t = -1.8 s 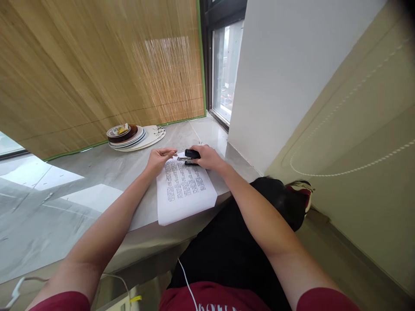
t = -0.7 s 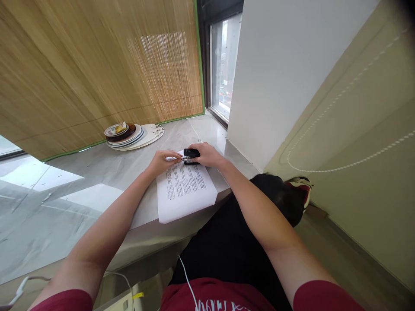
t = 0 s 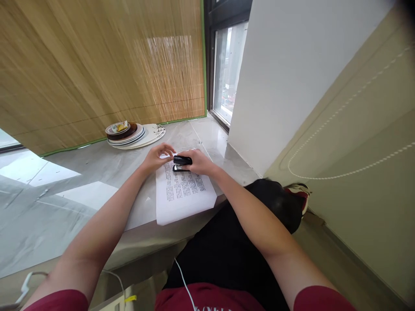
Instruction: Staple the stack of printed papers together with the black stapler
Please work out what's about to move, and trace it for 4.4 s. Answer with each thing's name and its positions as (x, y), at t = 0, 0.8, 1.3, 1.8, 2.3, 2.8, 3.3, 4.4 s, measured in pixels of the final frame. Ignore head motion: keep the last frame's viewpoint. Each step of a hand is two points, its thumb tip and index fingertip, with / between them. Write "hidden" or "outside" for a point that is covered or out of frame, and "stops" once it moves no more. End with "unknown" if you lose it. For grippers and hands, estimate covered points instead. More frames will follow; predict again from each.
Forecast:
black stapler: (182, 163) (205, 148) (205, 156) (201, 156) (198, 158) (197, 158) (196, 159) (193, 165)
stack of printed papers: (184, 188) (184, 188) (183, 191) (181, 197) (129, 204) stops
left hand: (176, 159)/(174, 152) (180, 160)/(184, 158) (190, 178)/(199, 165) (191, 184)/(201, 167) (190, 185)/(200, 168) (190, 184)/(200, 168) (190, 185)/(199, 168) (166, 156)/(171, 153)
right hand: (182, 168)/(175, 161) (207, 153)/(202, 147) (208, 159)/(201, 154) (201, 156)/(194, 152) (199, 158)/(191, 156) (201, 158)/(192, 157) (201, 159)/(194, 159) (195, 169)/(194, 165)

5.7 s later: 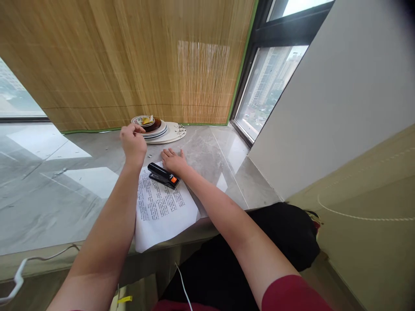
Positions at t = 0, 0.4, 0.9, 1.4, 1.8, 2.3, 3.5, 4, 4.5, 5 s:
black stapler: (163, 175) (163, 175) (174, 171) (173, 172) (156, 168) (171, 174) (170, 181) stops
left hand: (139, 134)/(145, 132) (157, 157)/(160, 154) (149, 163)/(153, 164) (150, 166)/(153, 165) (137, 162)/(146, 162) unknown
right hand: (163, 160)/(159, 154) (178, 153)/(175, 155) (182, 179)/(184, 174) (182, 175)/(184, 173) (166, 172)/(157, 171) (172, 177)/(168, 168) (171, 182)/(169, 172) stops

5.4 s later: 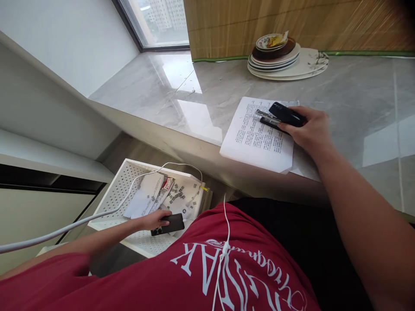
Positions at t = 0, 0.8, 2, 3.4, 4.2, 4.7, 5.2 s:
black stapler: (284, 117) (284, 118) (284, 118) (331, 118) (323, 121) (314, 124) (313, 123)
black smartphone: (170, 211) (172, 225) (172, 225) hidden hidden hidden hidden
small strip of staples: hidden hidden hidden (252, 115) (265, 96) (286, 109) (286, 116)
right hand: (278, 125)/(283, 110) (278, 125)/(284, 110) (278, 124)/(283, 110) (331, 127)/(332, 121) (323, 128)/(328, 117) (314, 131)/(318, 121) (315, 130)/(319, 121)

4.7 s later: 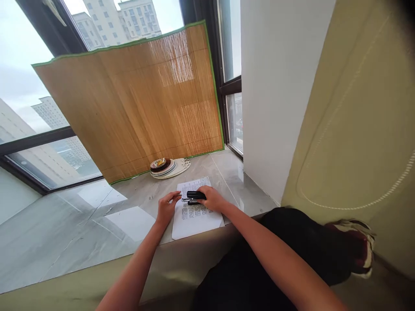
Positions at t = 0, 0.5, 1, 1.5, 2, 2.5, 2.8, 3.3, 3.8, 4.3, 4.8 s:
black stapler: (196, 198) (194, 198) (194, 197) (195, 198) (195, 197) (199, 194) (195, 205) (198, 198) (202, 194) stops
small strip of staples: (178, 198) (183, 199) (183, 199) (184, 198) (185, 198) (187, 196) hidden hidden hidden hidden hidden
left hand: (181, 196)/(181, 193) (184, 199)/(186, 197) (184, 199)/(186, 197) (185, 199)/(186, 198) (186, 199)/(187, 199) (186, 199)/(188, 198) (188, 203)/(185, 200) (154, 197)/(151, 195) (173, 189)/(172, 185) (181, 186)/(185, 184) (177, 181)/(184, 181)
right hand: (198, 201)/(196, 196) (199, 200)/(197, 195) (199, 201)/(197, 195) (198, 201)/(197, 196) (199, 201)/(198, 196) (202, 197)/(199, 192) (199, 208)/(194, 203) (199, 201)/(196, 195) (203, 197)/(200, 191) (201, 200)/(197, 193) (210, 193)/(206, 189)

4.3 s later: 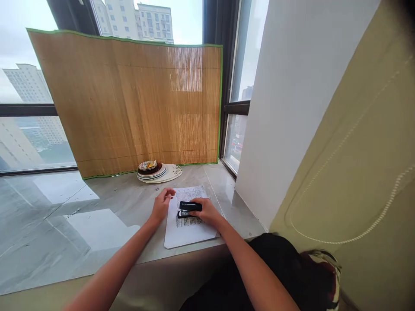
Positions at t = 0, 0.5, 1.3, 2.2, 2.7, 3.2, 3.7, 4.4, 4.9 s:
black stapler: (190, 209) (193, 208) (190, 208) (188, 199) (188, 211) stops
left hand: (171, 194)/(175, 192) (167, 188)/(175, 190) (166, 187)/(176, 189) (170, 198)/(177, 193) (171, 192)/(175, 187) (173, 195)/(178, 187) (158, 188)/(159, 188) (157, 195)/(161, 193) (163, 191)/(164, 190)
right hand: (190, 213)/(187, 205) (201, 207)/(198, 202) (194, 208)/(193, 200) (194, 203)/(190, 199) (186, 212)/(186, 203) (176, 203)/(170, 199) (215, 186)/(212, 182) (218, 188)/(214, 183) (186, 212)/(182, 199)

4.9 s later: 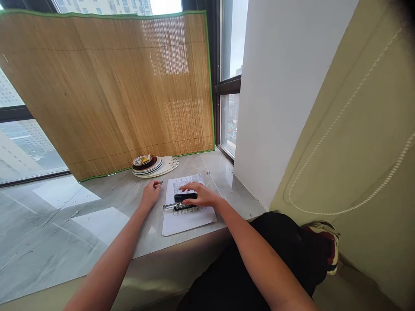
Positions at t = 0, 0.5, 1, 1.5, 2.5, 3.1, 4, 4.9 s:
black stapler: (185, 200) (184, 201) (184, 202) (184, 201) (185, 201) (187, 193) (188, 191) (189, 190)
small strip of staples: (158, 184) (159, 183) hidden hidden (165, 185) (176, 192) stops
left hand: (159, 184)/(161, 184) (161, 183)/(159, 180) (167, 182)/(167, 183) (165, 180)/(167, 183) (167, 182)/(170, 182) (178, 194)/(178, 191) stops
right hand: (184, 202)/(179, 190) (185, 206)/(181, 199) (186, 206)/(182, 200) (186, 205)/(182, 199) (186, 205)/(183, 201) (188, 196)/(185, 189) stops

